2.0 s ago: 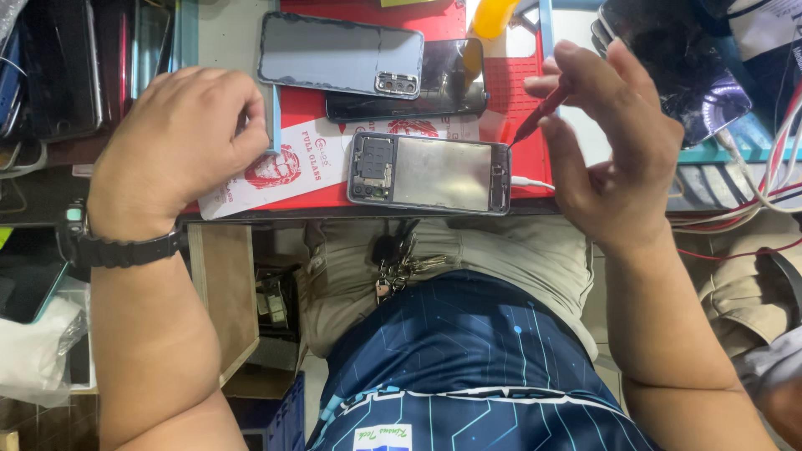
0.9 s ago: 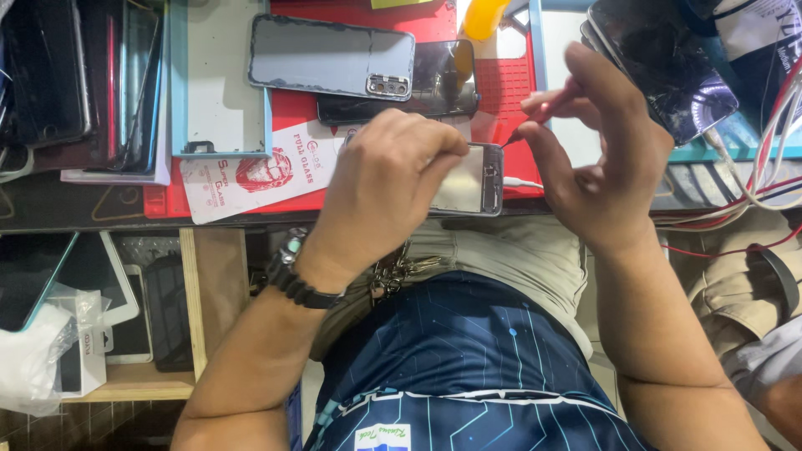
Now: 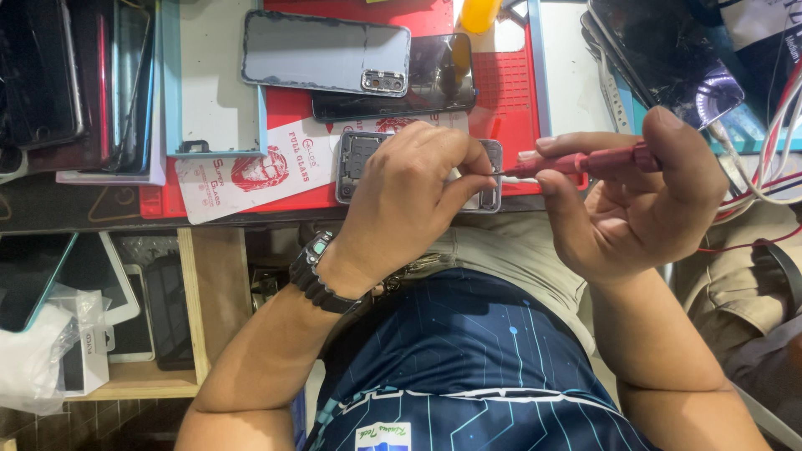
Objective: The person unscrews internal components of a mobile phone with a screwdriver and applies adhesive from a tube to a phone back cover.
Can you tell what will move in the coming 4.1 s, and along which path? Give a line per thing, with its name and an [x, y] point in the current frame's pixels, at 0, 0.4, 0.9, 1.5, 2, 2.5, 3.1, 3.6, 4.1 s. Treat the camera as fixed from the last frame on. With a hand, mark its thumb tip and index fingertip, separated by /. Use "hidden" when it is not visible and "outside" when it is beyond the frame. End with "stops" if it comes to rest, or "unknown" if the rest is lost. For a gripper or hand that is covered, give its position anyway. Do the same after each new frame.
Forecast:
red precision screwdriver: [584, 163] [577, 170] [589, 158] [562, 170] [553, 172] [539, 167] [533, 170] [534, 176] [534, 180]
left hand: [490, 185]/[475, 171] [496, 190]/[476, 177] [471, 222]/[478, 130] [477, 210]/[487, 186] [479, 208]/[489, 187] [286, 124]/[283, 114] [245, 138]/[252, 129] [245, 140]/[241, 133] [218, 102]/[195, 117]
right hand: [546, 172]/[669, 127] [540, 173]/[648, 136] [562, 166]/[661, 119] [532, 172]/[589, 134] [522, 170]/[571, 132] [527, 163]/[543, 124] [513, 176]/[561, 134] [524, 178]/[554, 142] [512, 187]/[540, 148]

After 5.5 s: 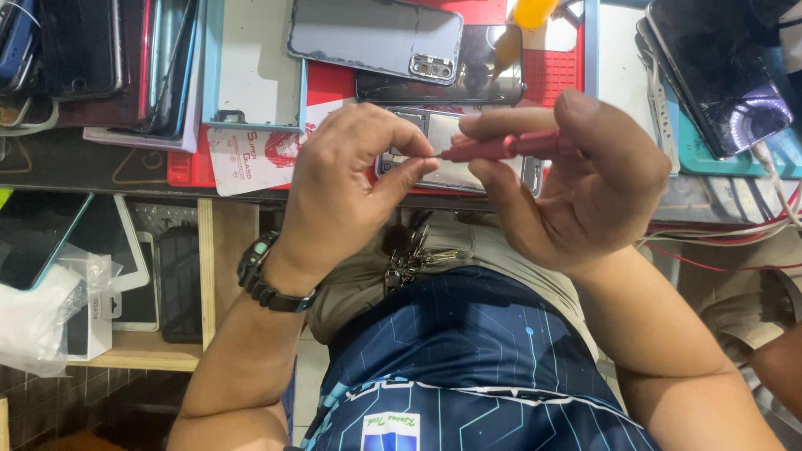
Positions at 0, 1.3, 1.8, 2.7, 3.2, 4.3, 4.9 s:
red precision screwdriver: [511, 147] [508, 109] [503, 101] [494, 115] [487, 116] [484, 116] [458, 83]
left hand: [436, 164]/[418, 153] [437, 144]/[407, 136] [428, 148]/[401, 118] [421, 141]/[408, 134] [420, 143]/[407, 135] [413, 148]/[401, 128] [356, 103]/[338, 104]
right hand: [485, 157]/[564, 81] [466, 131]/[587, 55] [467, 121]/[570, 49] [461, 134]/[545, 72] [457, 130]/[533, 66] [452, 123]/[527, 62] [451, 87]/[503, 30]

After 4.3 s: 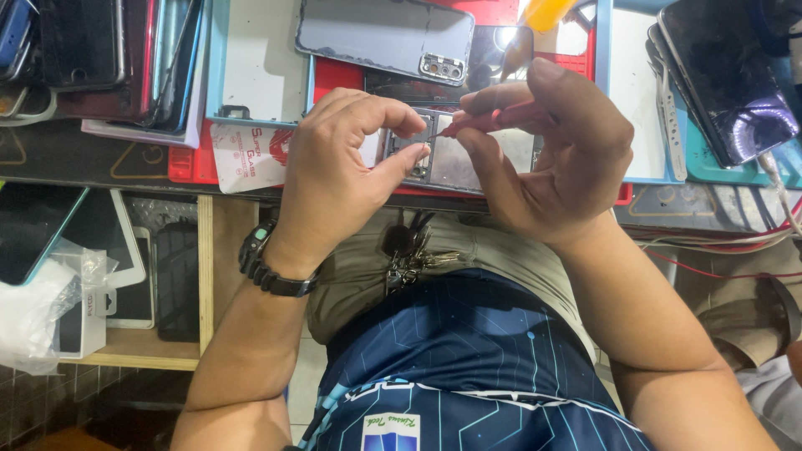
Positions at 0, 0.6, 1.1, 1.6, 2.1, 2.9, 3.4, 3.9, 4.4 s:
red precision screwdriver: [501, 119] [474, 83] [477, 80] [462, 71] [454, 74] [461, 69] [455, 76] [451, 80] [450, 71]
left hand: [423, 148]/[412, 128] [367, 100]/[348, 101] [363, 98]/[344, 99] [273, 100]/[271, 94] [300, 104]/[294, 110] [287, 103]/[286, 109] [288, 73]/[269, 87] [307, 78]/[306, 74] [332, 81]/[333, 82]
right hand: [466, 124]/[552, 65] [465, 87]/[525, 31] [459, 89]/[502, 33] [468, 88]/[471, 20] [458, 94]/[453, 21] [462, 85]/[468, 27] [445, 84]/[457, 33] [457, 97]/[454, 38] [445, 87]/[445, 29]

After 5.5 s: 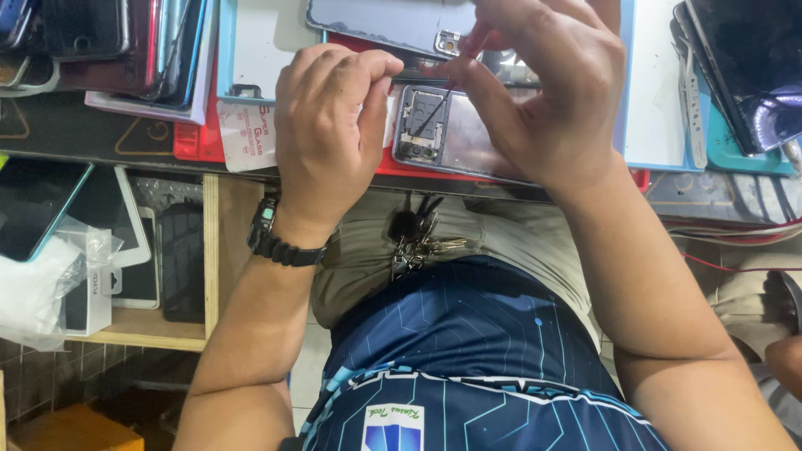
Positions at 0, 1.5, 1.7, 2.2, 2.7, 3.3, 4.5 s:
red precision screwdriver: [471, 45] [467, 53] [462, 56] [468, 61] [466, 62] [468, 63] [447, 40]
left hand: [382, 81]/[390, 74] [414, 99]/[400, 92] [415, 96]/[398, 92] [416, 100]/[396, 94] [418, 100]/[396, 93] [421, 103]/[394, 98] [380, 80]/[367, 86]
right hand: [459, 68]/[477, 15] [441, 62]/outside [438, 65]/outside [443, 73]/outside [435, 73]/outside [436, 73]/outside [434, 54]/outside

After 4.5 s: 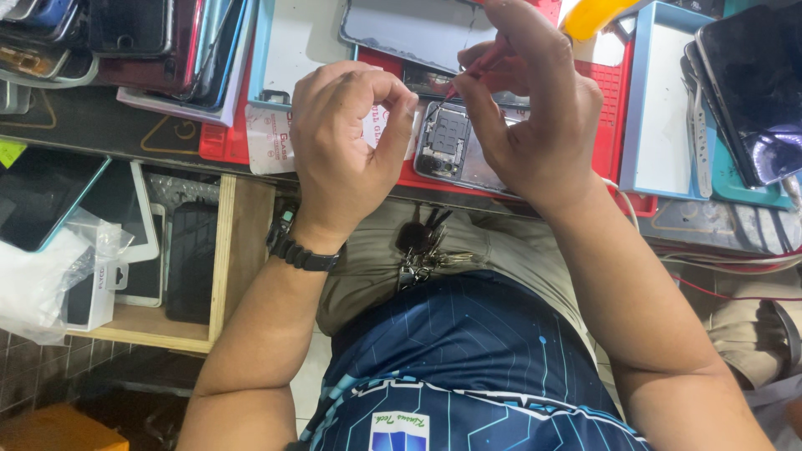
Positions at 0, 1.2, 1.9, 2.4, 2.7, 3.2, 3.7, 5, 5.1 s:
red precision screwdriver: [481, 64] [459, 57] [460, 55] [457, 54] [454, 55] [447, 59] [488, 70] stops
left hand: [411, 95]/[398, 100] [341, 94]/[339, 82] [329, 46]/[317, 55] [427, 106]/[412, 98] [431, 117]/[430, 103] [429, 114]/[428, 97] [433, 112]/[417, 97] stops
right hand: [465, 75]/[501, 11] [447, 82]/[464, 1] [446, 72]/outside [448, 72]/[456, 4] [438, 71]/[445, 12] [449, 67]/outside [481, 82]/[534, 2] [477, 84]/[541, 15] [468, 86]/[532, 15]

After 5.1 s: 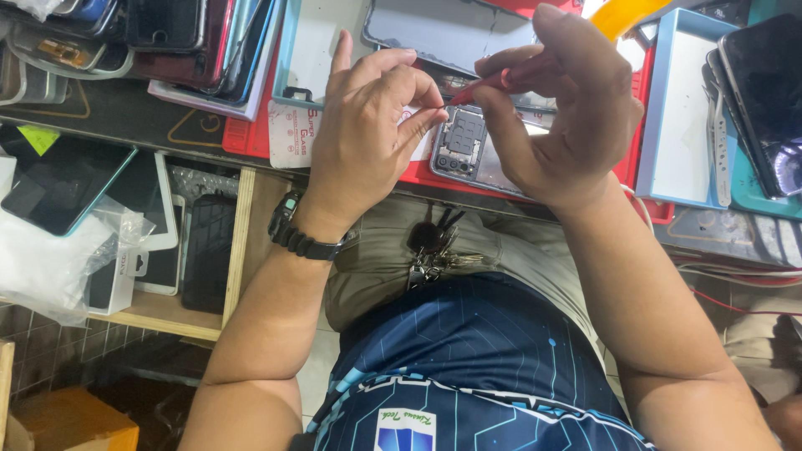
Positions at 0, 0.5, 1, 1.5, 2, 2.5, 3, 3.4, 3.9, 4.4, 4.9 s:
red precision screwdriver: [504, 79] [486, 79] [473, 75] [466, 75] [469, 69] [472, 75] [476, 70] [468, 77] stops
left hand: [448, 114]/[432, 102] [428, 102]/[420, 59] [339, 63]/[340, 56] [363, 105]/[356, 89] [353, 77]/[352, 76] [347, 70]/[349, 79] [347, 87]/[343, 88] [358, 79]/[346, 82] [354, 84]/[353, 79] [354, 79]/[351, 79] [345, 81]/[344, 84]
right hand: [485, 89]/[551, 20] [472, 78]/[502, 24] [476, 84]/[486, 18] [454, 86]/[462, 28] [479, 82]/[474, 16] [464, 87]/[473, 29] [473, 84]/[482, 23] [453, 94]/[467, 28] [462, 88]/[463, 20] [463, 83]/[474, 12] [463, 86]/[466, 24]

